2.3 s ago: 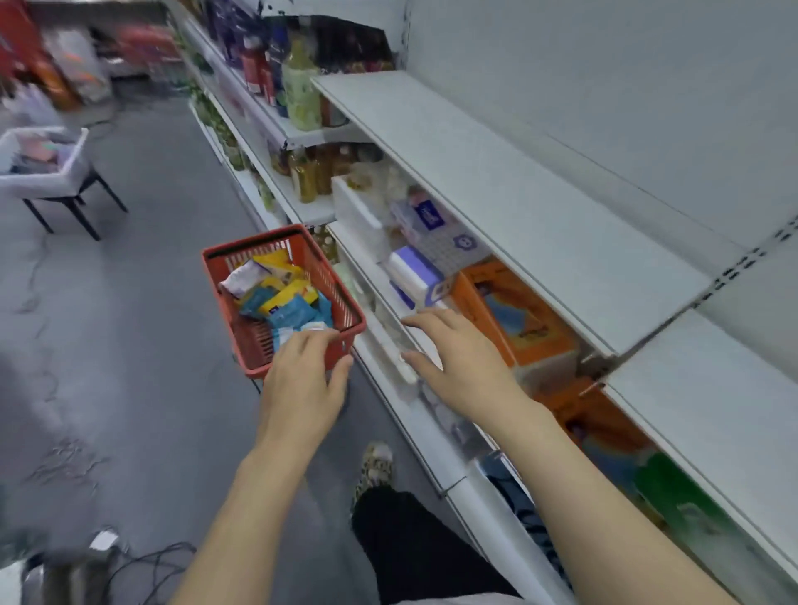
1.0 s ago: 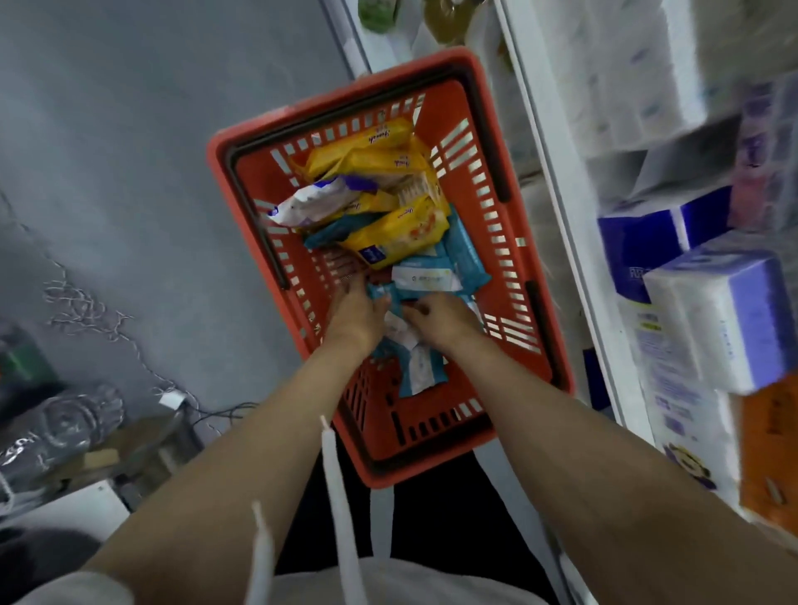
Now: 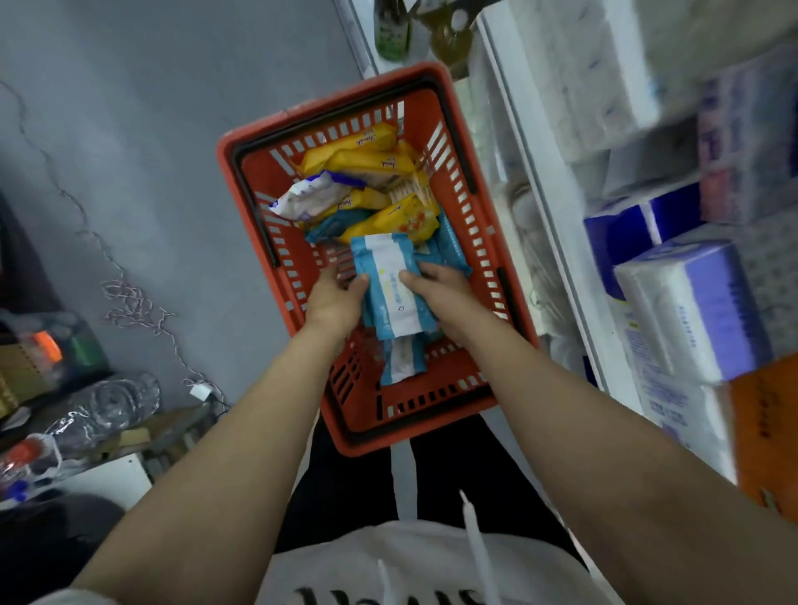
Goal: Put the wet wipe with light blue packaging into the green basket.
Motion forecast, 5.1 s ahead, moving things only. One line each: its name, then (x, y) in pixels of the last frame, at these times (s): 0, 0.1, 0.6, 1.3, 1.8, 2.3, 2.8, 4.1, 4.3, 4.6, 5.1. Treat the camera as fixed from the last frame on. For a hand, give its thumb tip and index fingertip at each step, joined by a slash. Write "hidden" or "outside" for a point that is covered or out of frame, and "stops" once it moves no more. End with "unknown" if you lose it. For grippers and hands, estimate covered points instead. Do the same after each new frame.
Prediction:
light blue wet wipe pack: (369, 306) (375, 296) (427, 248) hidden hidden hidden hidden outside outside outside outside
light blue wet wipe pack: (394, 284) (403, 275) (567, 293) outside outside outside outside hidden hidden hidden hidden
left hand: (364, 271)/(348, 265) (375, 273)/(370, 263) (409, 279)/(417, 251) outside unknown
right hand: (400, 276)/(399, 273) (414, 263)/(413, 265) (570, 302)/(599, 282) outside unknown

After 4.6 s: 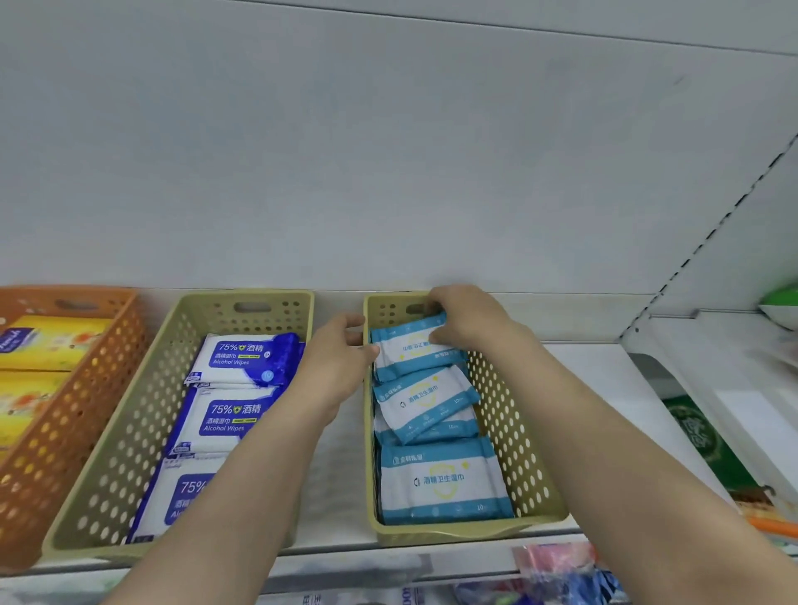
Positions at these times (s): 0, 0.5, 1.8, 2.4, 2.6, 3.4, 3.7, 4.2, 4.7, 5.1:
light blue wet wipe pack: (415, 346) (406, 354) (398, 361) (413, 367) stops
left hand: (374, 344)/(366, 316) (374, 343)/(364, 314) (380, 339)/(368, 310) outside outside unknown
right hand: (432, 332)/(427, 309) (413, 357)/(410, 338) (403, 360)/(413, 329) outside outside outside outside outside outside outside

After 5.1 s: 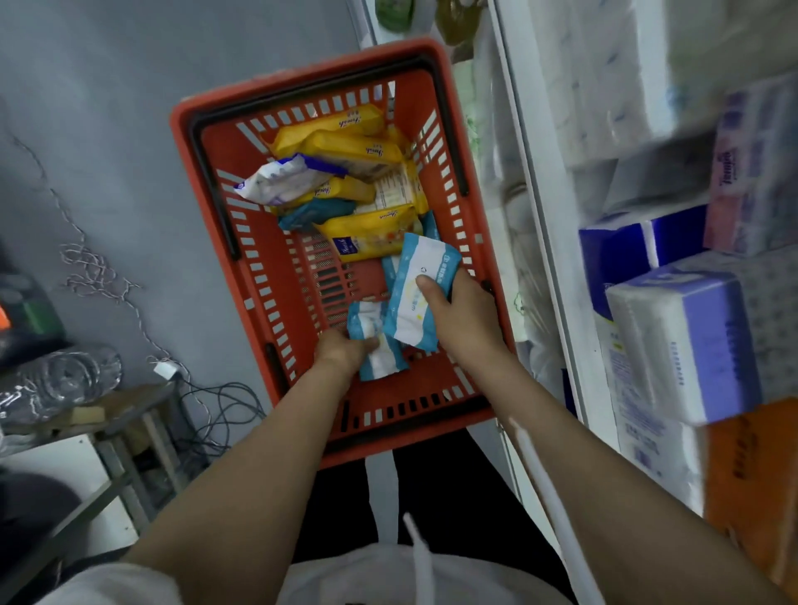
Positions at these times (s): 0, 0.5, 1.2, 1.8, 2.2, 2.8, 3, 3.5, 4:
light blue wet wipe pack: (377, 339) (377, 305) outside outside outside outside outside outside outside
light blue wet wipe pack: (421, 291) (492, 309) outside outside outside outside outside outside outside
left hand: (380, 341)/(366, 333) (373, 293)/(371, 284) outside outside outside outside outside outside outside
right hand: (423, 274)/(430, 276) (498, 334)/(501, 320) outside outside outside outside outside outside outside

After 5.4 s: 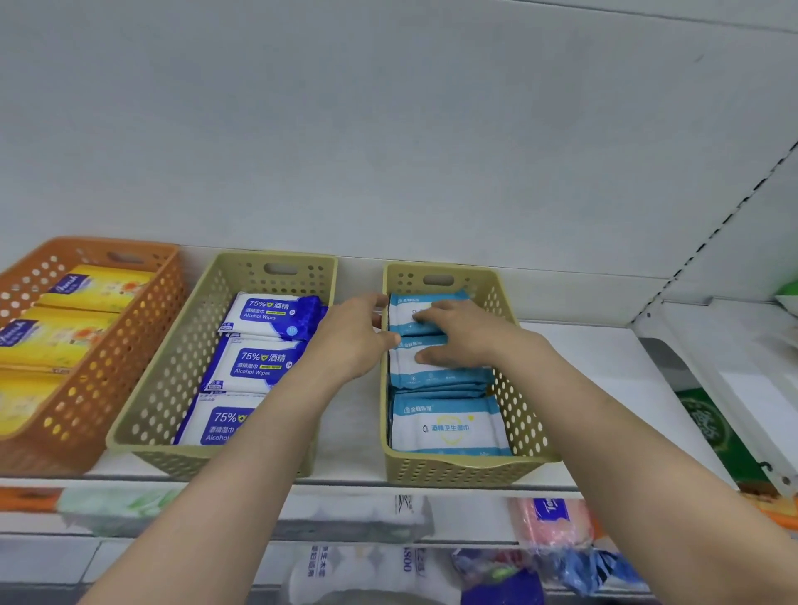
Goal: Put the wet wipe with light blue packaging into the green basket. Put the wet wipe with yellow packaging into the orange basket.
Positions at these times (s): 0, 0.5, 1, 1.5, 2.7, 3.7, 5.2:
left hand: (398, 330)/(390, 292) (221, 294)/(207, 251) outside outside outside outside outside
right hand: (415, 354)/(415, 310) (307, 260)/(313, 226) outside outside outside outside outside

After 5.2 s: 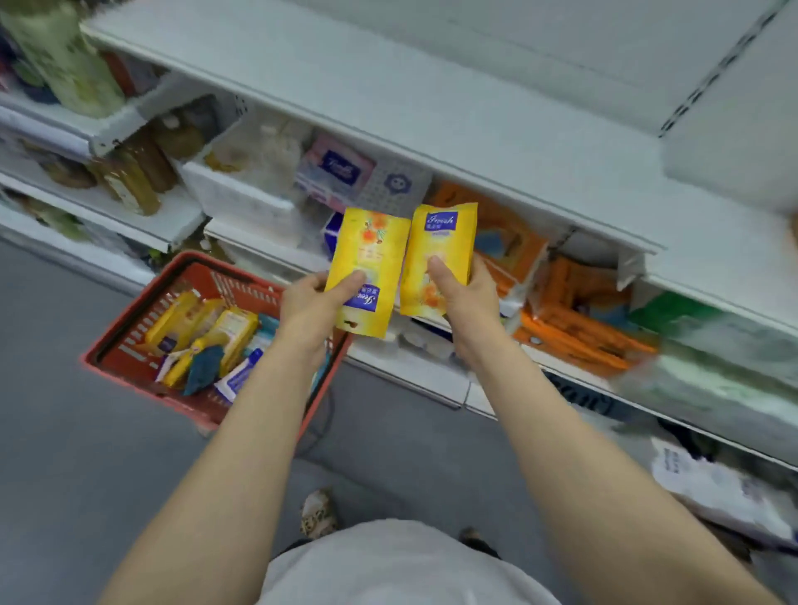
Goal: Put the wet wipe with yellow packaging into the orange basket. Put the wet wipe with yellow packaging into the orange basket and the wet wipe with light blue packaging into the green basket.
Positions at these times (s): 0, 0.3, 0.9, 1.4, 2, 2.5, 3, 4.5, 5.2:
yellow wet wipe pack: (439, 259) (774, 275) outside outside outside outside outside hidden hidden
yellow wet wipe pack: (367, 271) (670, 267) outside outside outside outside outside outside hidden
left hand: (365, 278)/(358, 282) (649, 271)/(613, 261) outside outside outside outside outside (778, 236)/(734, 203) (310, 348)/(282, 337)
right hand: (429, 259)/(439, 253) (753, 279)/(762, 267) outside outside outside outside outside outside (347, 314)/(330, 289)

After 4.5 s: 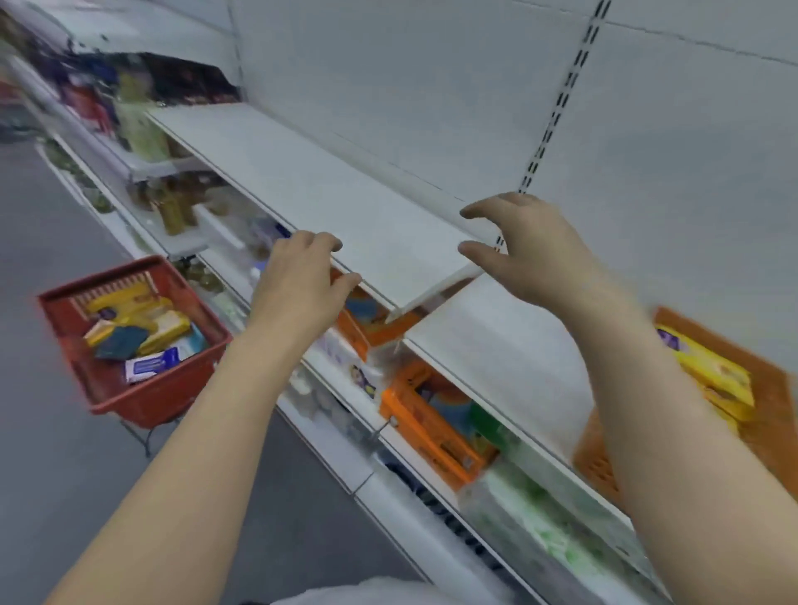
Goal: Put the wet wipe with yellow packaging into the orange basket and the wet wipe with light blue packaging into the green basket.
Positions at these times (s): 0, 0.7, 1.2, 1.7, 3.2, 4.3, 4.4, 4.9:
yellow wet wipe pack: hidden (111, 327) (111, 327) (111, 330) (137, 300) (103, 283) (112, 282) (223, 297)
light blue wet wipe pack: (121, 342) (121, 342) (121, 342) (121, 342) (103, 334) (83, 282) (87, 286) (189, 293)
left hand: (355, 271)/(334, 241) (100, 302)/(91, 291) (97, 314)/(84, 312) (103, 321)/(83, 318) (114, 336)/(101, 336) (96, 267)/(106, 272) (109, 272)/(107, 269) (196, 270)/(213, 273)
right hand: (465, 242)/(465, 211) (136, 286)/(143, 270) (127, 307)/(143, 306) (108, 330)/(119, 329) (142, 296)/(146, 295) (99, 275)/(105, 263) (107, 277)/(117, 266) (188, 295)/(260, 260)

